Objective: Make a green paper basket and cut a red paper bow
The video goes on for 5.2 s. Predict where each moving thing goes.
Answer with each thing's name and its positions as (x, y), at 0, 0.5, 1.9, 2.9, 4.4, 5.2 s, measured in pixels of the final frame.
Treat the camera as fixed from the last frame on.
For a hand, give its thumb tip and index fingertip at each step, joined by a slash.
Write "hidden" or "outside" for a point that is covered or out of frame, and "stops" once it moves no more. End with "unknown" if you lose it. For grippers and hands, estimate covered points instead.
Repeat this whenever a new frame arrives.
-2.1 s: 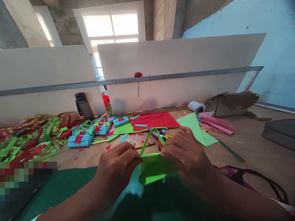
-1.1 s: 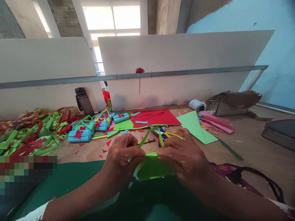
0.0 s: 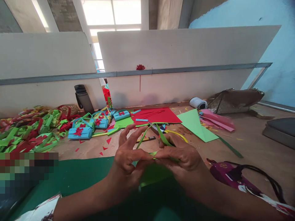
green paper basket: (154, 167) (155, 167) (155, 166) (159, 164) (158, 160) (158, 161)
left hand: (149, 155)/(157, 163) (145, 154)/(154, 163) (145, 153)/(153, 161) (152, 149)/(156, 157) (154, 149)/(157, 154) (153, 149)/(157, 152)
right hand: (156, 155)/(152, 162) (159, 155)/(154, 161) (168, 153)/(160, 159) (164, 149)/(160, 150) (168, 150)/(160, 154) (168, 152)/(158, 154)

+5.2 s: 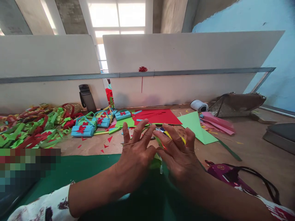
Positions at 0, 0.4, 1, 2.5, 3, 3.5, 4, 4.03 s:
green paper basket: (156, 158) (156, 159) (156, 155) (159, 161) (160, 165) (160, 167) (163, 163) (162, 163)
left hand: (152, 148)/(156, 151) (152, 148)/(156, 151) (147, 146)/(152, 153) (152, 148)/(156, 151) (157, 150)/(159, 155) (156, 151)/(159, 159) (156, 152)/(160, 158) (155, 152)/(159, 157)
right hand: (166, 150)/(157, 153) (166, 149)/(158, 152) (172, 150)/(160, 150) (164, 143)/(162, 151) (162, 147)/(163, 157) (163, 150)/(163, 159) (167, 147)/(162, 153) (167, 147)/(161, 151)

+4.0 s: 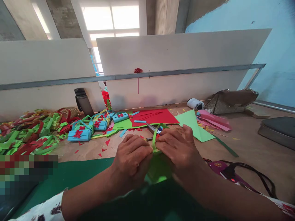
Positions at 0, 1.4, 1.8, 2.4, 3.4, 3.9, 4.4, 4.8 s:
green paper basket: (158, 165) (146, 163) (138, 152) (139, 152) (137, 162) (135, 166) stops
left hand: (151, 153)/(155, 158) (138, 162)/(140, 158) (130, 156)/(132, 149) (135, 162)/(130, 147) (122, 172)/(124, 167) (123, 176)/(127, 182) (123, 179)/(125, 184) (121, 180)/(125, 184)
right hand: (162, 148)/(157, 152) (148, 143)/(148, 152) (158, 147)/(157, 143) (157, 154)/(152, 159) (137, 174)/(135, 183) (134, 184)/(135, 193) (134, 185)/(136, 193) (135, 180)/(137, 190)

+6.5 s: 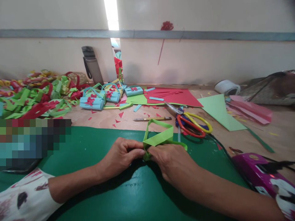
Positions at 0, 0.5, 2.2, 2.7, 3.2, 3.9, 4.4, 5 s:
green paper basket: (159, 141) (161, 141) (160, 156) (157, 153) (159, 157) (160, 161) stops
left hand: (145, 153)/(147, 158) (148, 154)/(147, 153) (137, 153)/(138, 159) unknown
right hand: (159, 159)/(152, 161) (158, 157)/(154, 161) (203, 177)/(190, 183) (186, 169)/(187, 175) (183, 168)/(185, 174) (188, 175)/(182, 178) (186, 163)/(183, 175) (184, 163)/(182, 171)

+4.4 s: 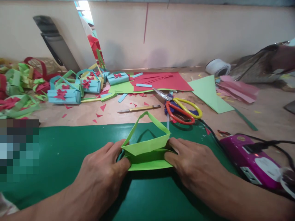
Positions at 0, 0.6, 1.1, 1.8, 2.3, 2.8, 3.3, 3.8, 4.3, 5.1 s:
green paper basket: (147, 153) (147, 153) (146, 154) (145, 148) (146, 142) (150, 146) (149, 147) (147, 146) stops
left hand: (121, 162)/(124, 172) (122, 160)/(122, 168) (119, 160)/(120, 170) (128, 160)/(128, 167) (128, 149)/(131, 155) (130, 150)/(132, 156) (128, 148)/(127, 157) (128, 146)/(128, 144) (126, 147)/(130, 148) (121, 155)/(136, 152)
right hand: (175, 153)/(172, 166) (172, 152)/(170, 162) (177, 157)/(172, 162) (167, 158)/(167, 160) (169, 144)/(168, 148) (177, 134)/(159, 128) (180, 141)/(160, 138) (168, 139)/(161, 140) (172, 142)/(161, 137) (172, 155)/(155, 141)

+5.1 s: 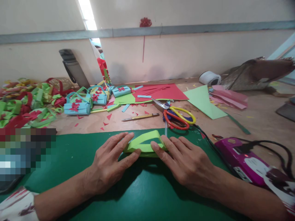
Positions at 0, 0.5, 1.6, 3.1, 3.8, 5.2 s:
left hand: (126, 157)/(138, 153) (132, 154)/(140, 151) (119, 149)/(124, 133) (135, 158)/(143, 146) (153, 150)/(159, 150) unknown
right hand: (168, 155)/(154, 144) (169, 154)/(154, 150) (158, 156)/(146, 145) (157, 149)/(147, 148) (160, 151)/(147, 143) (167, 155)/(156, 147)

